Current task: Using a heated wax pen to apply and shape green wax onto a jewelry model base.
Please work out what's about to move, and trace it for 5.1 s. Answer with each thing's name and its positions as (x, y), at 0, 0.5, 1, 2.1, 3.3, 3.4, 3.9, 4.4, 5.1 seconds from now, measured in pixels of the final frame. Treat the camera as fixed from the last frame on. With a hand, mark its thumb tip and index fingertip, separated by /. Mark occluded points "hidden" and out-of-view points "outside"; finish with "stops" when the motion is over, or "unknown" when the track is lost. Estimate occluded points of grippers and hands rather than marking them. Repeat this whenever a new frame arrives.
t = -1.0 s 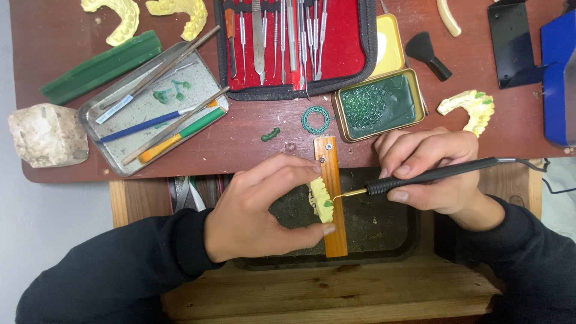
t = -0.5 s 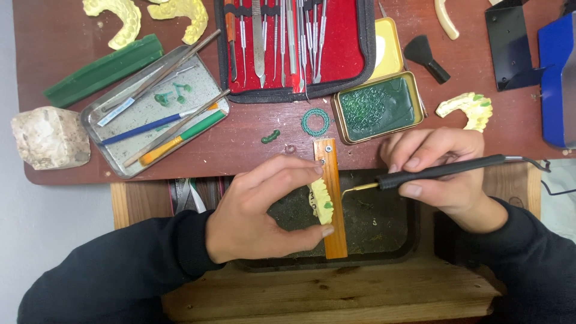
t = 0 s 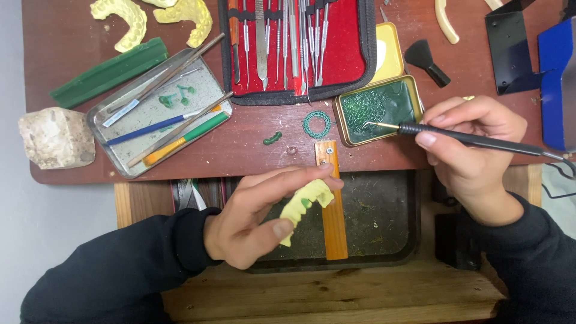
black electric wax pen: (461, 138) (454, 137) (453, 139) (448, 136) stops
yellow dental model with green wax spot: (303, 200) (297, 198) (312, 209) (319, 179) (338, 180) stops
left hand: (290, 222)/(323, 172) (274, 208)/(327, 175) (306, 234)/(319, 177) (324, 209)/(315, 155) (352, 210)/(337, 159) (350, 210)/(338, 159) (346, 206)/(336, 152) stops
right hand: (417, 133)/(441, 126) (407, 132)/(431, 126) (405, 130)/(428, 127) (398, 125)/(416, 123) stops

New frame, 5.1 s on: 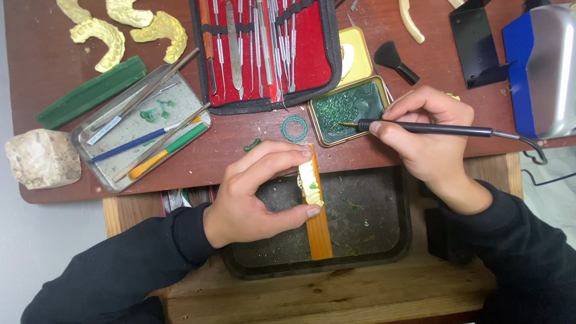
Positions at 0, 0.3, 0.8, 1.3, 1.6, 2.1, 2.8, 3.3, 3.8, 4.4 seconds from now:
black electric wax pen: (419, 128) (419, 129) (418, 128) (418, 128) (419, 128) (427, 127) (403, 162) stops
right hand: (371, 120)/(388, 118) (371, 122)/(388, 120) (370, 120)/(387, 119) (370, 121)/(387, 117) (371, 120)/(388, 119) (379, 120)/(398, 117) (375, 181)/(383, 160) stops

